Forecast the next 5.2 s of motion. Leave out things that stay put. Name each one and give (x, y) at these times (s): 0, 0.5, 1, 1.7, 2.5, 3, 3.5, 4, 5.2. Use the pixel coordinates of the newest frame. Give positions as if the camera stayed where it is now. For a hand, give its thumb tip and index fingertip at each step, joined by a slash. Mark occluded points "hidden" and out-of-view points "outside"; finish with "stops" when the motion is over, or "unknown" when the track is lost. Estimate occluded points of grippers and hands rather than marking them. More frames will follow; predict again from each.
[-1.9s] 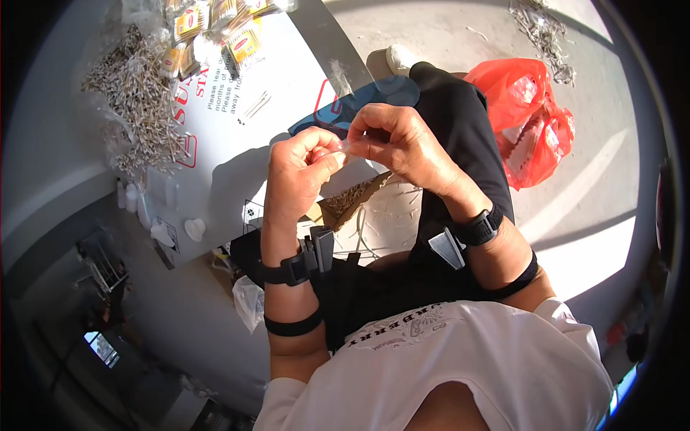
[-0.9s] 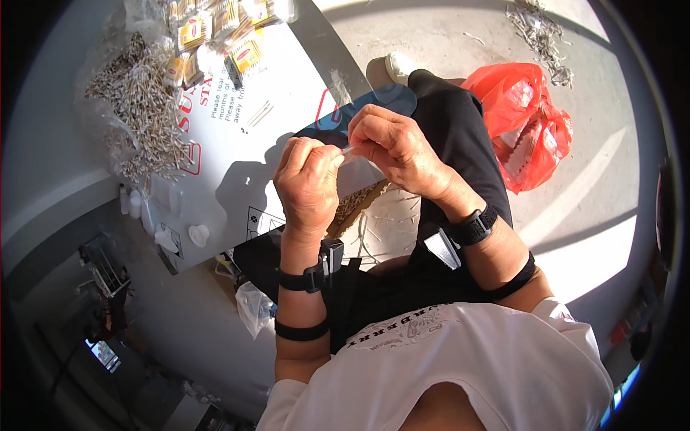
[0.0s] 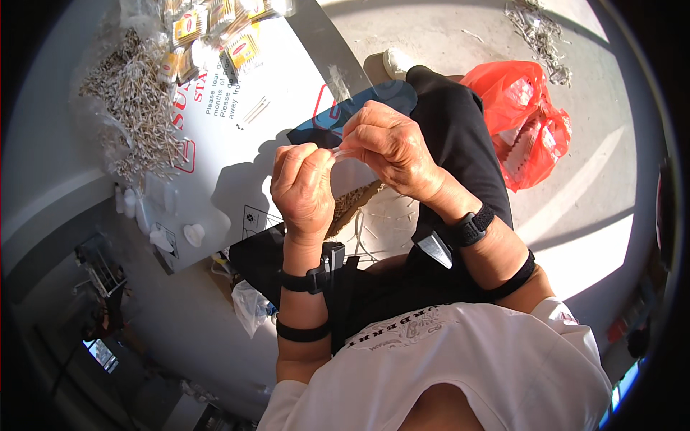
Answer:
clear packet of cotton swabs with yellow label: (340, 155) (351, 158) (343, 155) (332, 143) (334, 148) (331, 149) (353, 136) stops
left hand: (333, 158)/(328, 151) (327, 144)/(323, 143) (313, 155)/(312, 151) (342, 145)/(329, 141) (331, 154)/(326, 147) (340, 163)/(330, 145) (281, 154)/(271, 148) (346, 94)/(316, 58) (359, 103)/(333, 59)
right hand: (346, 156)/(346, 148) (346, 137)/(351, 132) (348, 139)/(349, 134) (348, 153)/(347, 136) (348, 140)/(347, 137) (349, 142)/(353, 135) (391, 81)/(385, 92) (396, 78)/(390, 90) (401, 72)/(396, 82)

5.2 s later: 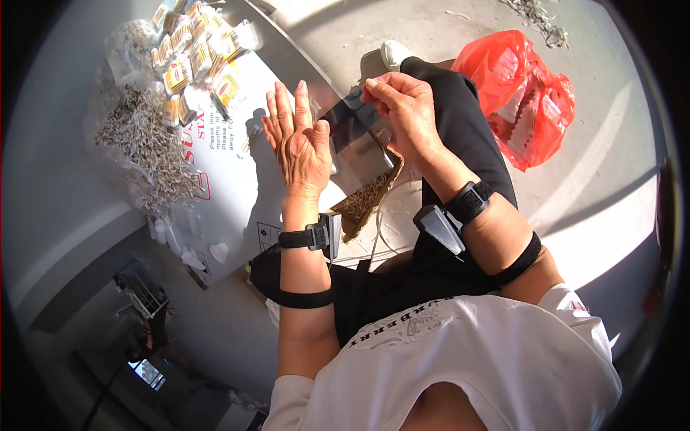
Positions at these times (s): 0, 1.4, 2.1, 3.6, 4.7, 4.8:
clear packet of cotton swabs with yellow label: (308, 161) (308, 161) hidden (278, 176) stops
left hand: (330, 119)/(302, 82) (266, 154)/(260, 145) (327, 115)/(293, 87) (304, 173)/(289, 158) (303, 168)/(289, 153) (303, 167)/(289, 151)
right hand: (366, 80)/(364, 90) (374, 71)/(370, 82) (371, 72)/(368, 83) (298, 182)/(288, 162) (301, 176)/(295, 157) (300, 176)/(294, 155)

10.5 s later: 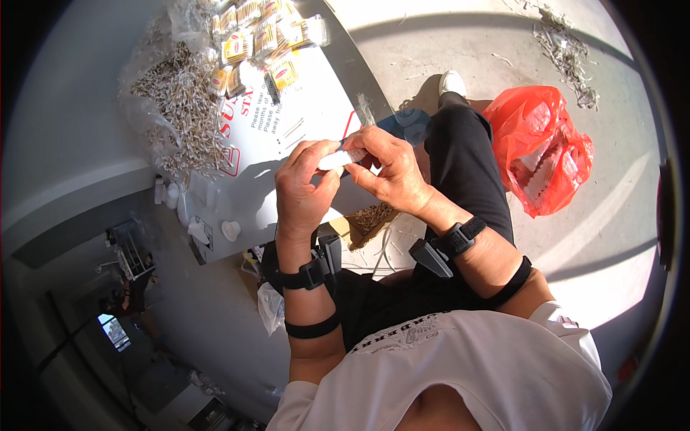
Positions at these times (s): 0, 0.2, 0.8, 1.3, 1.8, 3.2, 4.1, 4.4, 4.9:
left hand: (333, 167)/(334, 145) (335, 168)/(338, 147) (336, 170)/(337, 152) (336, 170)/(334, 160) (331, 169)/(333, 152) (334, 168)/(334, 158) (338, 167)/(340, 149) (333, 168)/(333, 151) (336, 166)/(334, 155)

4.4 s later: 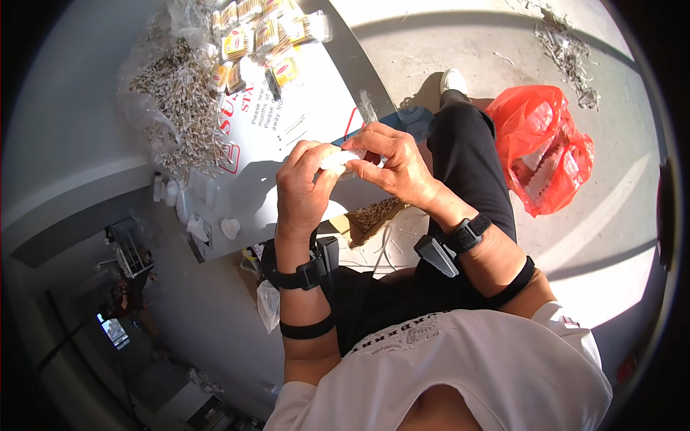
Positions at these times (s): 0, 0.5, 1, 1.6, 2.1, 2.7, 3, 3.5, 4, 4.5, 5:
clear packet of cotton swabs with yellow label: (343, 158) (341, 156) (341, 167) (357, 148) (348, 153) (347, 152) (352, 148) (349, 150) (357, 150) stops
left hand: (334, 166)/(335, 148) (338, 163)/(336, 152) (329, 159)/(325, 141) (379, 166)/(335, 143) (362, 175)/(312, 153) (369, 180)/(327, 155) (374, 178)/(331, 151) (359, 176)/(318, 151) (371, 170)/(327, 145) (372, 164)/(326, 143) (377, 162)/(337, 139)
right hand: (351, 166)/(352, 150) (355, 163)/(355, 149) (353, 160)/(356, 149) (381, 153)/(378, 136) (376, 147)/(378, 144) (373, 154)/(377, 148) (372, 158)/(361, 128) (366, 146)/(352, 124) (375, 133)/(366, 126) (368, 131)/(363, 123) (370, 142)/(360, 129)

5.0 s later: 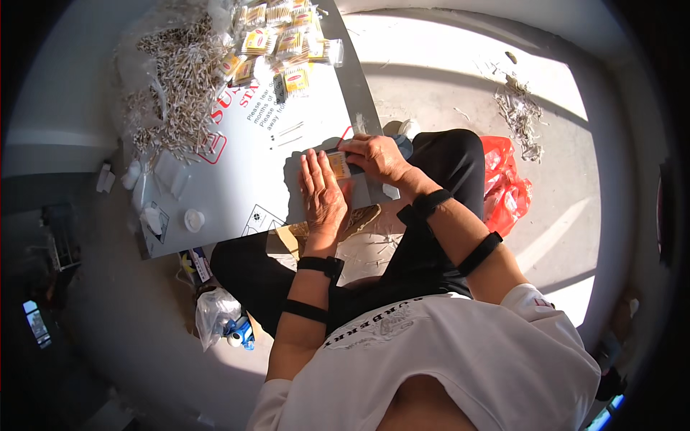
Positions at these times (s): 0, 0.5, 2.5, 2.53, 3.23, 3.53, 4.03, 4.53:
clear packet of cotton swabs with yellow label: (336, 166) (333, 164) (332, 175) (331, 175) (325, 166) (328, 166) (331, 161) (319, 157)
left hand: (350, 180)/(321, 152) (349, 176)/(316, 152) (327, 188)/(319, 182) (327, 189)/(319, 182) (297, 144)/(313, 163) (302, 148)/(312, 164) (308, 146)/(315, 156) (296, 150)/(287, 155)
right hand: (349, 161)/(341, 147) (348, 165)/(336, 145) (333, 186)/(337, 174) (332, 186)/(337, 174) (330, 137)/(340, 150) (335, 134)/(341, 152) (341, 126)/(341, 149) (349, 125)/(360, 144)

